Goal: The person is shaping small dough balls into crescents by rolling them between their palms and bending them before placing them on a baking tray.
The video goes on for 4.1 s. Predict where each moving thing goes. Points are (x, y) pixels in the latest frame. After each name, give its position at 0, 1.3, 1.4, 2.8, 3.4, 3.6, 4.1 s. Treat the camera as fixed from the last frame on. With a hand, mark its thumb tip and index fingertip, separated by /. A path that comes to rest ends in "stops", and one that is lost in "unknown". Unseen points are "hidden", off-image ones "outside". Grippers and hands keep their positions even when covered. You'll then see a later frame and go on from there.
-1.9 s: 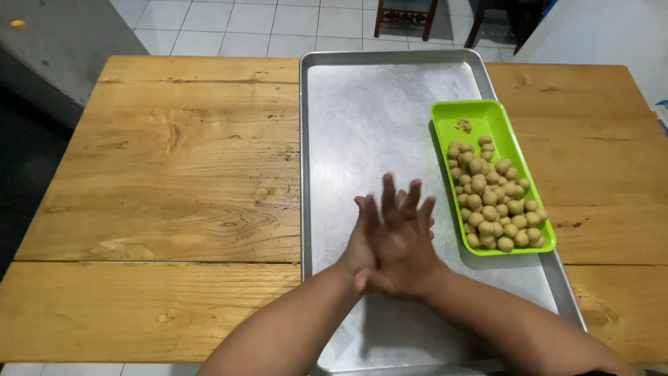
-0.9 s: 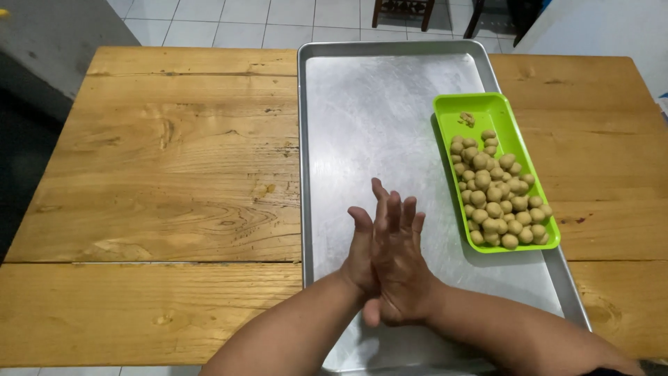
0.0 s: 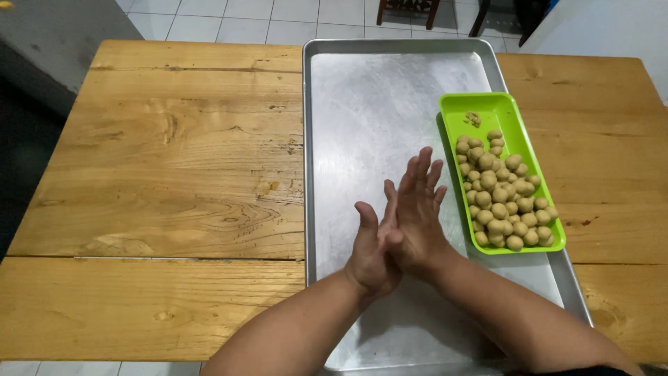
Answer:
left hand: (351, 203)/(397, 176) (409, 203)/(411, 179) (406, 200)/(410, 178) (332, 179)/(321, 165) (333, 178)/(320, 165) (332, 173)/(320, 160) (353, 175)/(350, 172)
right hand: (393, 243)/(414, 159) (404, 237)/(401, 242) (399, 237)/(398, 240) (320, 115)/(323, 108) (329, 119)/(332, 110) (342, 131)/(347, 122) (465, 155)/(476, 134)

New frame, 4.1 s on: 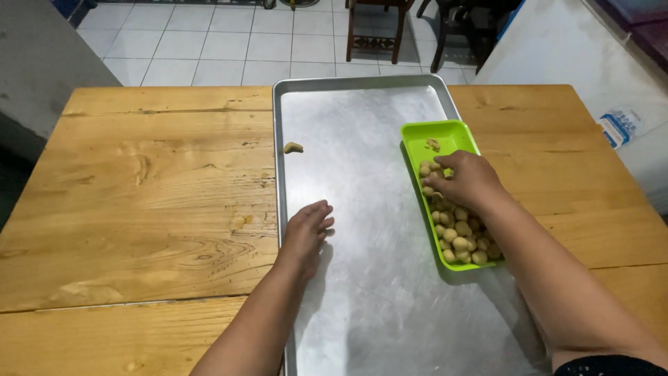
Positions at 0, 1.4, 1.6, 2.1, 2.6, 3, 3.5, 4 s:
left hand: (326, 206)/(324, 203) (339, 341)/(335, 239) (319, 220)/(390, 218) (313, 228)/(364, 243) (319, 223)/(387, 218) (317, 318)/(361, 201) (311, 222)/(383, 230) (313, 225)/(393, 214)
right hand: (430, 181)/(438, 160) (345, 291)/(352, 213) (347, 256)/(359, 198) (333, 371)/(331, 258) (342, 272)/(375, 186) (332, 321)/(354, 215) (330, 360)/(337, 253) (347, 268)/(376, 184)

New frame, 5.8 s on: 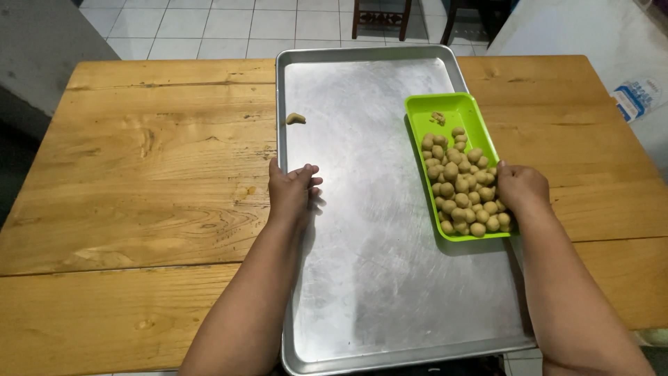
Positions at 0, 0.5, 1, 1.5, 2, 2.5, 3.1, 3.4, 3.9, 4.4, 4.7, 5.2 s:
left hand: (309, 167)/(275, 158) (326, 179)/(383, 199) (321, 262)/(367, 168) (348, 199)/(395, 171) (313, 193)/(386, 181) (324, 192)/(379, 184) (330, 199)/(385, 189) (343, 301)/(364, 193) (314, 190)/(392, 185) (328, 194)/(382, 179) (330, 205)/(382, 181) (327, 205)/(375, 172)
right hand: (503, 162)/(500, 178) (381, 250)/(372, 154) (340, 307)/(348, 210) (353, 236)/(386, 165) (345, 321)/(354, 222) (366, 236)/(405, 157) (349, 334)/(362, 232) (356, 262)/(381, 186) (342, 322)/(355, 213) (365, 222)/(402, 158) (352, 288)/(377, 186) (360, 284)/(385, 178)

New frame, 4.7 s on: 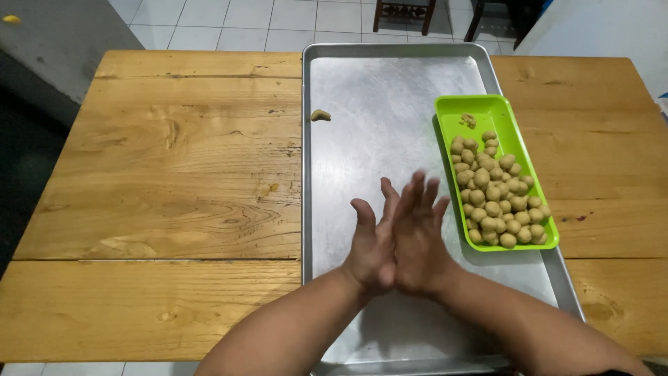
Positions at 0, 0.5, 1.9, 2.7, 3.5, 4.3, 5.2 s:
dough piece: hidden (392, 252) (385, 215) (314, 128) (337, 115) (343, 111) (340, 109)
left hand: (358, 203)/(409, 180) (354, 203)/(402, 170) (374, 176)/(361, 154) (298, 145)/(298, 139) stops
right hand: (375, 288)/(405, 185) (384, 285)/(413, 177) (392, 216)/(386, 211) (319, 133)/(319, 123) (339, 118)/(342, 110) (357, 117)/(356, 110) (349, 115)/(351, 101)

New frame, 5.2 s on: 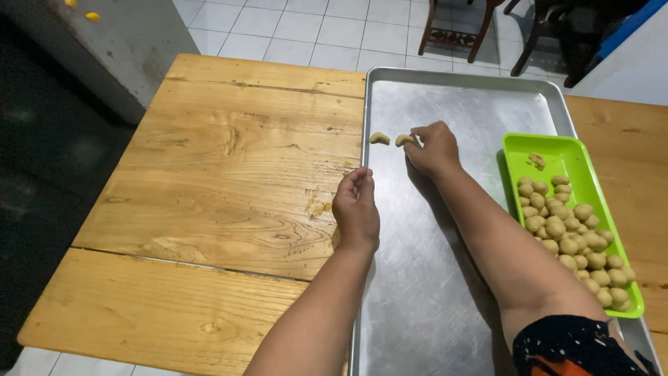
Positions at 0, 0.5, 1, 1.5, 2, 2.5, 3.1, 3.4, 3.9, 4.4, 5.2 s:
dough piece: (380, 138) (377, 141) (379, 157) (379, 157) (379, 157) (379, 157) (380, 157) (386, 159) stops
dough piece: (404, 139) (404, 139) (404, 140) (382, 138) stops
dough piece: hidden hidden hidden hidden hidden hidden hidden hidden hidden (491, 278) (475, 275)
left hand: (369, 177)/(367, 170) (370, 174)/(368, 169) (369, 175)/(367, 170) (371, 175)/(368, 170) (371, 174)/(368, 169) (371, 176)/(368, 170) (373, 176)/(369, 169) (386, 179)/(379, 172) (477, 209)/(491, 225) (450, 216)/(522, 254) (477, 230)/(491, 233)
right hand: (411, 145)/(414, 131) (379, 143)/(383, 141) (415, 141)/(418, 127) (388, 142)/(390, 138) (400, 145)/(398, 139) (385, 162)/(387, 152) (382, 163)/(391, 145) (453, 178)/(454, 170) (551, 237)/(555, 224) (529, 271)/(514, 194) (477, 284)/(481, 269)

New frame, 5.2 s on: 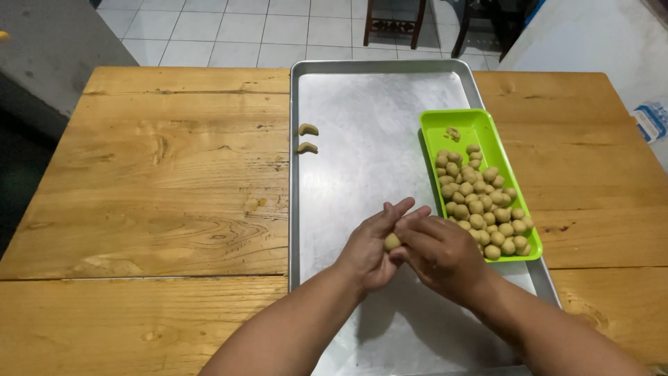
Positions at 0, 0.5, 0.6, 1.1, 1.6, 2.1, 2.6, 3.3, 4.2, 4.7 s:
dough piece: (392, 242) (385, 234) (380, 230) (374, 225) hidden hidden hidden hidden hidden (385, 251)
small dough scrap: hidden hidden (430, 186) (448, 130) (449, 136) stops
left hand: (390, 201)/(409, 203) (389, 199)/(398, 195) (375, 187)/(402, 191) (362, 180)/(393, 185) (347, 190)/(417, 196) (339, 191)/(385, 202) (340, 190)/(408, 181) (340, 200)/(394, 185) (335, 191)/(403, 181) (337, 197)/(412, 173)
right hand: (391, 249)/(392, 235) (411, 211)/(408, 224) (444, 173)/(435, 189) (441, 139)/(453, 131) (370, 232)/(382, 164) (358, 323)/(361, 218) (375, 240)/(409, 156) (377, 246)/(412, 155) (354, 336)/(373, 219) (375, 274)/(400, 184)

